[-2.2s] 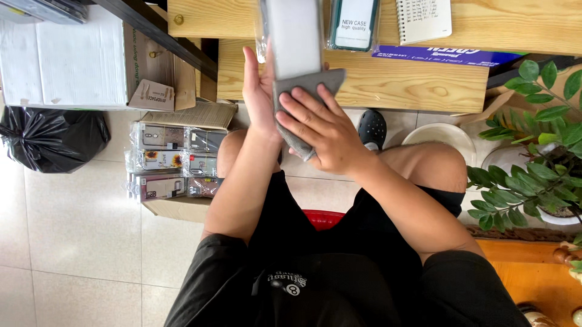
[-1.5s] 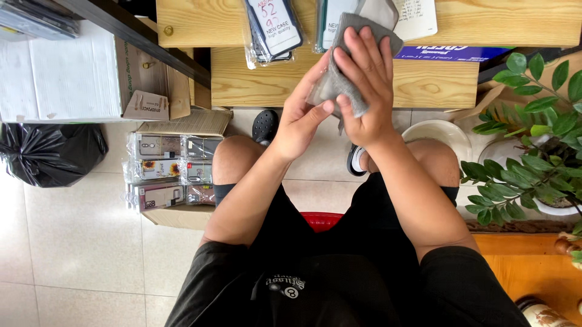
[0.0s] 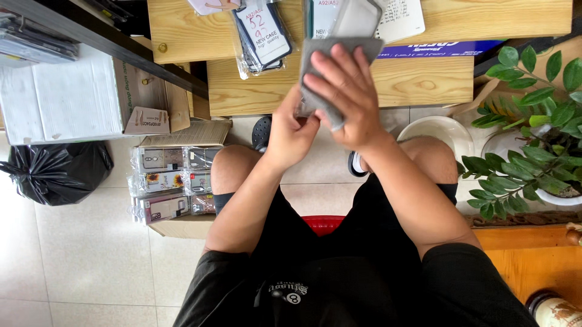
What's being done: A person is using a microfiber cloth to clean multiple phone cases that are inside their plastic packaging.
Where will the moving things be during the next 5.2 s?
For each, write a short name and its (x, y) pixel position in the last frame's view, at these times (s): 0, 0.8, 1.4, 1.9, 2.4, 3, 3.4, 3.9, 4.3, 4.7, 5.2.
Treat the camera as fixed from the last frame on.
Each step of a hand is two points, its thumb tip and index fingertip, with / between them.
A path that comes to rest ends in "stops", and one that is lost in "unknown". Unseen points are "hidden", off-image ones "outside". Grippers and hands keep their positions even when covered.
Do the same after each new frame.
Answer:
gray microfiber cloth: (336, 74) (348, 77) (339, 66) (334, 83) (337, 86) (335, 87) (367, 77) (318, 76) (314, 92) (337, 73) (359, 91)
clear HDK phone case in plastic bag: (341, 50) (328, 95) (326, 103) (321, 109) (321, 106) (321, 118) (319, 118) (314, 122) (314, 116) (321, 120) (315, 97)
left hand: (319, 111)/(319, 92) (264, 89)/(317, 71) (314, 108)/(315, 65) (326, 110)/(333, 96) (319, 114)/(336, 95) (320, 129)/(331, 113) (310, 117)/(325, 67) (312, 122)/(310, 70) (310, 121)/(317, 66) (312, 122)/(326, 76) (297, 83)/(267, 55)
right hand: (321, 111)/(307, 77) (330, 120)/(320, 81) (312, 102)/(312, 68) (317, 104)/(312, 79) (326, 89)/(317, 67) (310, 107)/(303, 78) (379, 68)/(364, 55) (308, 106)/(298, 79) (298, 130)/(287, 98) (314, 95)/(304, 65) (354, 56)/(356, 67)

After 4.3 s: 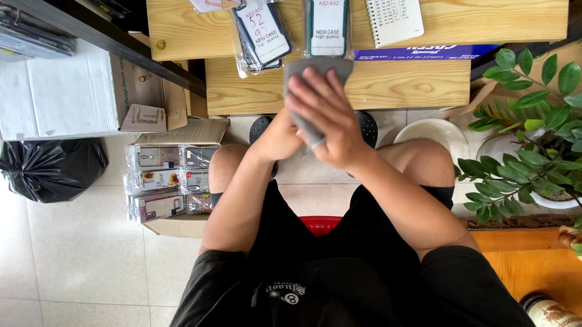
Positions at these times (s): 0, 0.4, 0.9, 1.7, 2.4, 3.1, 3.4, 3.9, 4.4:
gray microfiber cloth: (316, 93) (338, 74) (360, 92) (359, 76) (362, 76) (357, 75) (356, 73) (357, 73) (345, 125)
clear HDK phone case in plastic bag: (314, 116) (321, 121) (314, 97) (294, 106) (300, 91) (303, 101) (298, 97) (295, 90) (286, 79)
left hand: (310, 121)/(318, 67) (312, 122)/(327, 77) (297, 83)/(268, 55) (278, 112)/(302, 76) (289, 105)/(295, 79) (294, 81)/(293, 73) (294, 80)/(283, 67) (278, 73)/(281, 73) (270, 62)/(267, 54)
right hand: (298, 130)/(288, 98) (315, 96)/(306, 65) (355, 58)/(357, 69) (389, 45)/(380, 48) (379, 50)/(372, 51) (376, 48)/(371, 69) (377, 48)/(375, 72) (376, 47)/(374, 72) (329, 88)/(328, 102)

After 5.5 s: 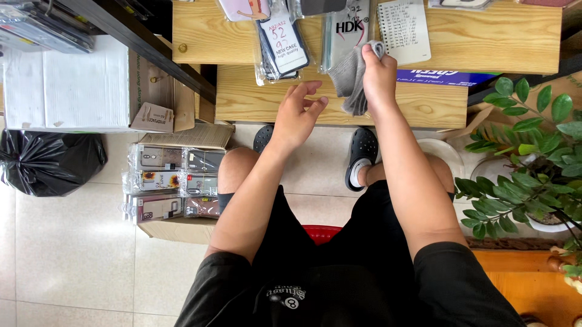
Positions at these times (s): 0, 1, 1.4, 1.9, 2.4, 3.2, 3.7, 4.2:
gray microfiber cloth: (353, 76) (329, 102) (325, 103) (335, 114) (326, 105) (359, 92) (392, 82) (369, 91)
navy-edged phone case in plastic bag: (282, 36) (282, 36) (282, 36) (282, 36) (282, 36) (286, 59) (357, 75) (326, 87)
left hand: (322, 99)/(321, 86) (315, 87)/(312, 87) (297, 83)/(299, 92) (303, 82)/(308, 90) (282, 63)/(285, 73) (293, 87)/(288, 84) (343, 125)/(339, 97) (322, 101)/(324, 82)
right hand: (367, 46)/(359, 53) (344, 78)/(340, 83) (346, 91)/(345, 95) (358, 101)/(342, 89) (348, 88)/(335, 84) (378, 73)/(370, 73) (391, 55)/(391, 66) (370, 70)/(360, 78)

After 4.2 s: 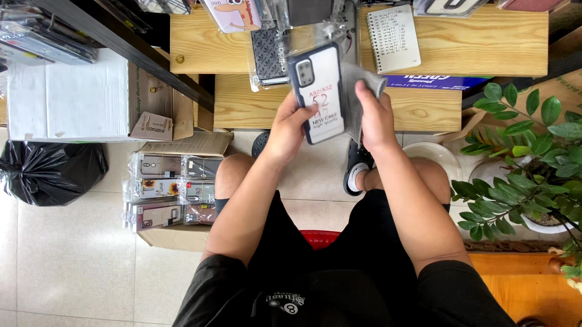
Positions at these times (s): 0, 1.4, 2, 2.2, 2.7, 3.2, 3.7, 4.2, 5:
gray microfiber cloth: (358, 95) (322, 87) (325, 93) (336, 80) (299, 124) (307, 110) (332, 91) (309, 114) (289, 136)
navy-edged phone case in plastic bag: (317, 93) (313, 115) (314, 115) (324, 122) (295, 89) (300, 82) (321, 115) (300, 99) (268, 86)
left hand: (314, 106)/(316, 88) (300, 98)/(319, 95) (305, 97)/(324, 90) (317, 101)/(336, 93) (269, 88)/(301, 78) (285, 96)/(296, 64) (320, 109)/(327, 85) (298, 93)/(307, 72) (248, 72)/(270, 64)
right hand: (358, 75)/(350, 83) (313, 113)/(313, 84) (317, 109)/(311, 85) (330, 97)/(332, 66) (291, 145)/(280, 125) (301, 128)/(300, 100) (327, 101)/(325, 71) (311, 128)/(293, 107) (301, 156)/(271, 141)

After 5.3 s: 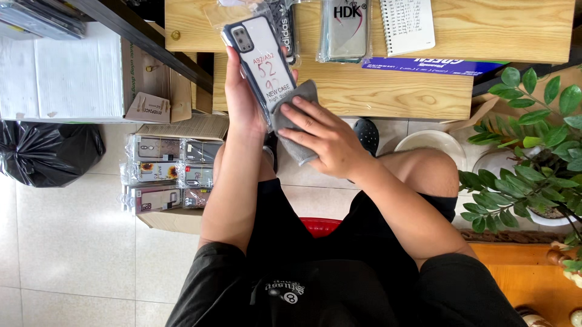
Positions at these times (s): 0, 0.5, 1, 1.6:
gray microfiber cloth: (297, 121) (328, 109) (307, 122) (342, 98)
navy-edged phone case in plastic bag: (263, 67) (250, 65) (264, 56) (284, 58)
left hand: (230, 50)/(271, 38) (239, 59)/(247, 35) (255, 63)/(247, 41) (276, 68)/(276, 55)
right hand: (307, 146)/(280, 129) (341, 95)/(351, 120) (314, 121)/(306, 103) (353, 83)/(347, 76)

